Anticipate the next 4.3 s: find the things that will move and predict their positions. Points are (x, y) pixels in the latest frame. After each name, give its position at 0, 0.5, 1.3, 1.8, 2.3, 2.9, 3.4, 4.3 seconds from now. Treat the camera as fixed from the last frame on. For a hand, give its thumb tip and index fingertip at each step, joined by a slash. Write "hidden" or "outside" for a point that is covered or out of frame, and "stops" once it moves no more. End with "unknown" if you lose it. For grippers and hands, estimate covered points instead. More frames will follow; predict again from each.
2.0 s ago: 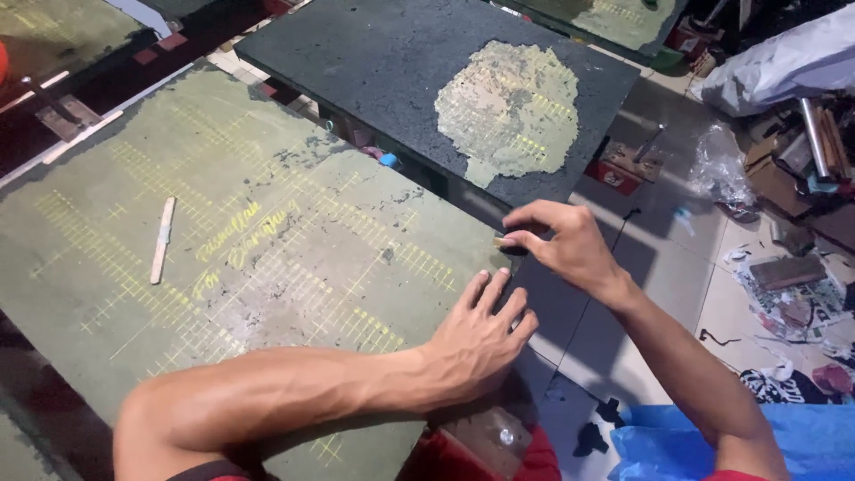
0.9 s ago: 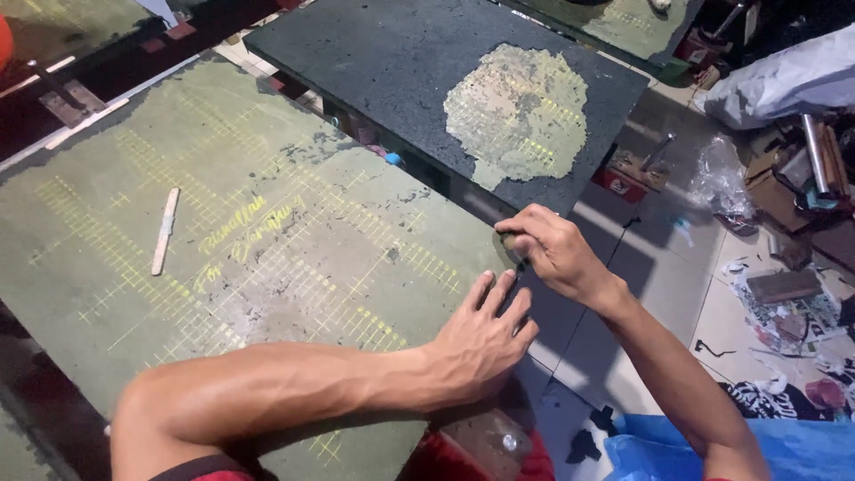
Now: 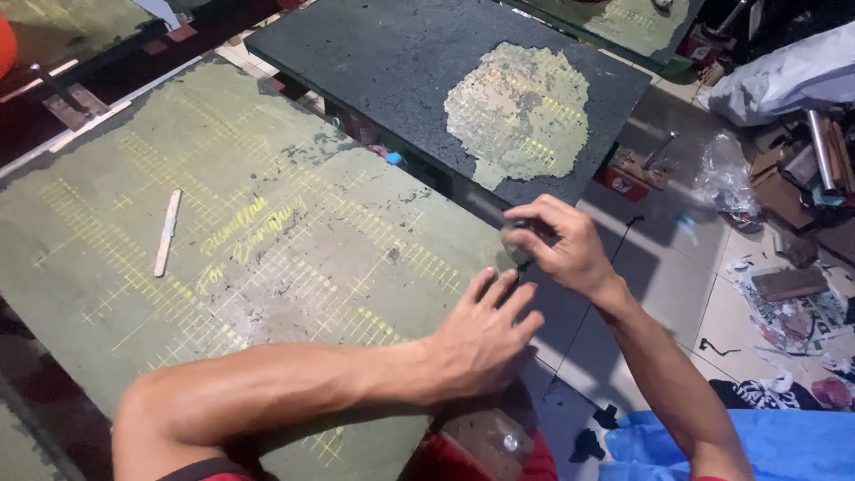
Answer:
small black lump of dried ink residue: hidden hidden hidden (485, 251) (462, 239) (457, 246) stops
left hand: (521, 355)/(534, 314) (493, 233)/(493, 223) (500, 244)/(513, 218) (480, 298)/(473, 262) (495, 321)/(480, 289) (485, 308)/(475, 283) (502, 339)/(509, 280) (506, 353)/(529, 315)
right hand: (507, 238)/(507, 220) (520, 236)/(508, 231) (504, 237)/(501, 219) (485, 253)/(479, 245) (464, 247)/(459, 230) (494, 257)/(504, 237) (497, 248)/(500, 252) (498, 241)/(505, 253)

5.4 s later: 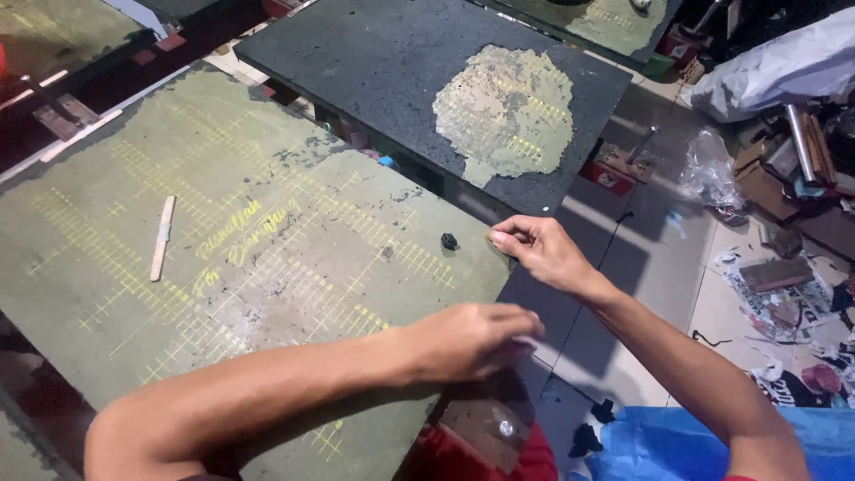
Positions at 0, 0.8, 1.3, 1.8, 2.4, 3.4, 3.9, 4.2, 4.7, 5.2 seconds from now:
left hand: (523, 347)/(529, 337) (503, 256)/(503, 239) (510, 260)/(516, 248) (510, 287)/(500, 232) (526, 300)/(507, 213) (505, 290)/(508, 217) (468, 272)/(472, 245) (473, 259)/(474, 243) (505, 236)/(508, 220) (499, 225)/(489, 204)
right hand: (495, 238)/(490, 234) (523, 263)/(505, 259) (533, 269)/(509, 255) (526, 269)/(506, 256) (524, 264)/(522, 242) (523, 274)/(515, 228) (521, 264)/(524, 247) (533, 254)/(530, 252) (512, 255)/(519, 239) (501, 234)/(504, 220)

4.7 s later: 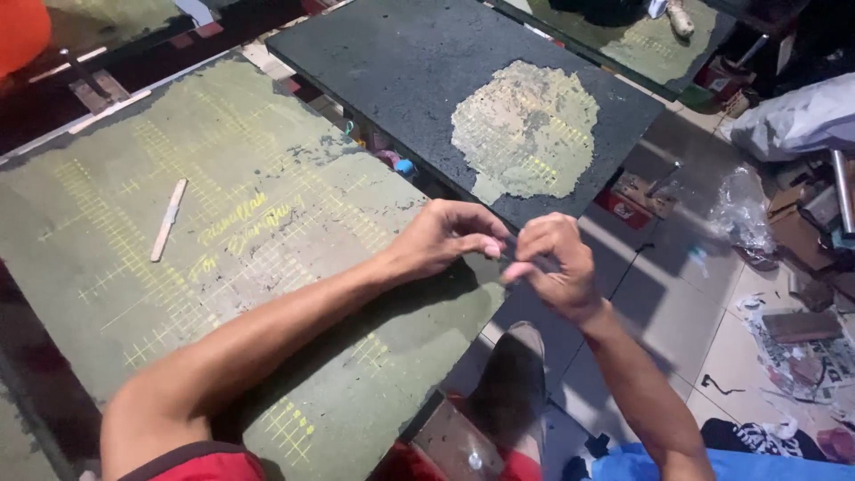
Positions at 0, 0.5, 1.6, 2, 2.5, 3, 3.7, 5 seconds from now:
small black lump of dried ink residue: hidden hidden hidden (514, 201) (513, 200) (514, 197) (514, 193) (524, 175)
left hand: (501, 255)/(507, 239) (497, 243)/(491, 220) (514, 198)/(513, 191) (519, 195)/(519, 190) (518, 199)/(519, 185) (517, 192)/(517, 185) (534, 200)/(516, 186) (525, 183)/(523, 174)
right hand: (503, 276)/(515, 260) (496, 253)/(501, 238) (525, 192)/(522, 191) (595, 164)/(596, 166) (652, 132)/(653, 173) (655, 137)/(660, 175) (645, 143)/(659, 176) (547, 179)/(547, 171)

